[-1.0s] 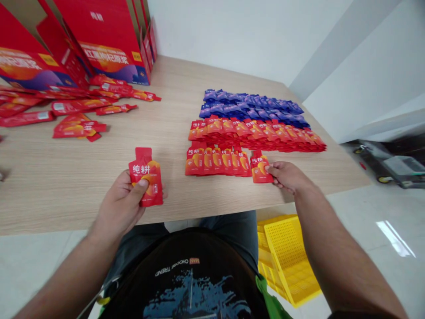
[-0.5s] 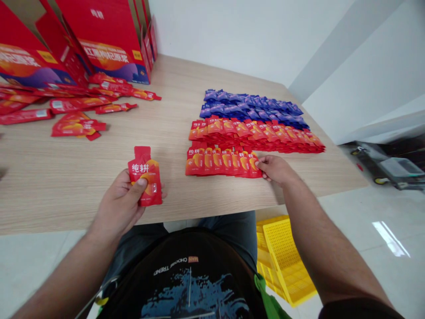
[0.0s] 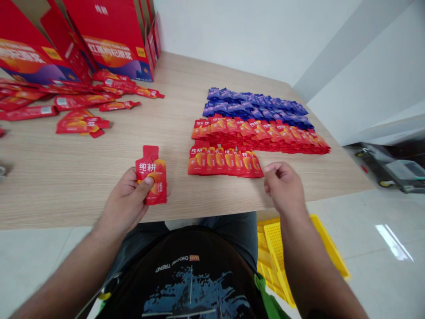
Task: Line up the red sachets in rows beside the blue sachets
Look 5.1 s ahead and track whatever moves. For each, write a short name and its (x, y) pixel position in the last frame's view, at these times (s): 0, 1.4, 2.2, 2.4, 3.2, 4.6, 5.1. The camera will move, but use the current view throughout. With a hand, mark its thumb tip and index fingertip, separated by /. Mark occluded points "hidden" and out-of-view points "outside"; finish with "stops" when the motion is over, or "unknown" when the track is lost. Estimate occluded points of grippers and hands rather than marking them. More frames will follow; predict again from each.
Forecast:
red sachet: (151, 178) (268, 168) (263, 166) stops
red sachet: (79, 126) (79, 126) (79, 126) (79, 126) (79, 126) (73, 126) (100, 142)
red sachet: (81, 117) (81, 117) (81, 117) (81, 117) (81, 117) (77, 131) (103, 148)

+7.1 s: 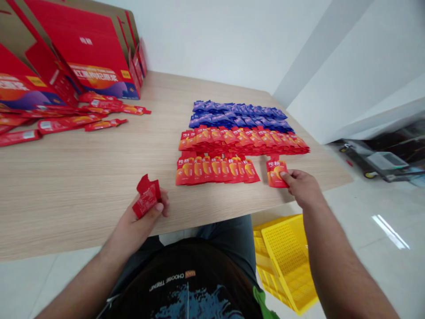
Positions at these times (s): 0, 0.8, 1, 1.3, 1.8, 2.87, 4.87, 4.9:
red sachet: (277, 173) (259, 170) (258, 170) (258, 170) (258, 170) (258, 170) hidden hidden
red sachet: hidden (152, 200) (156, 200) (202, 201) (227, 191) (268, 169) stops
bunch of red sachets: (48, 128) (48, 128) (48, 128) (48, 128) (48, 128) (48, 128) (59, 125) (60, 125)
right hand: (277, 171)/(278, 177) (264, 166)/(264, 166) (258, 179)/(256, 178) (198, 222)/(197, 215) (234, 194)/(232, 200) (265, 167)/(267, 170) unknown

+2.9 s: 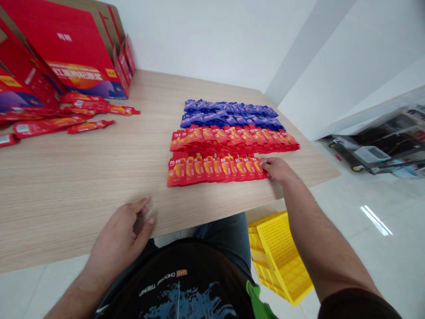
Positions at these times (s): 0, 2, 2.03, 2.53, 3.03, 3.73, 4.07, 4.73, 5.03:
bunch of red sachets: (33, 128) (36, 127) (36, 127) (60, 155) (64, 215) stops
red sachet: (90, 127) (90, 127) (90, 127) (121, 140) (125, 139) stops
red sachet: hidden hidden hidden hidden (86, 187) (86, 175) (60, 182) (167, 209) (171, 211)
red sachet: hidden hidden hidden hidden hidden (86, 172) (64, 165) (158, 199) (160, 203)
left hand: (152, 218)/(149, 200) (75, 125)/(53, 115) (76, 126)/(55, 115) (93, 156)/(83, 141) (88, 198)/(79, 180) (68, 188)/(74, 182) (67, 188)/(70, 178) (176, 213)/(165, 200) (178, 216)/(168, 202)

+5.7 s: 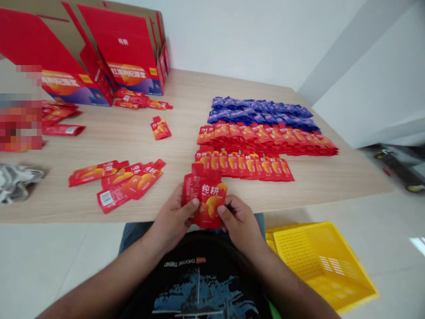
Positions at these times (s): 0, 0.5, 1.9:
red sachet: (211, 203) (323, 173) (293, 169)
red sachet: (194, 191) (173, 180) (178, 183)
left hand: (202, 197)/(198, 182) (185, 183)/(174, 171) (189, 181)/(180, 176)
right hand: (218, 204)/(219, 211) (326, 170)/(331, 177) (300, 175)/(297, 174)

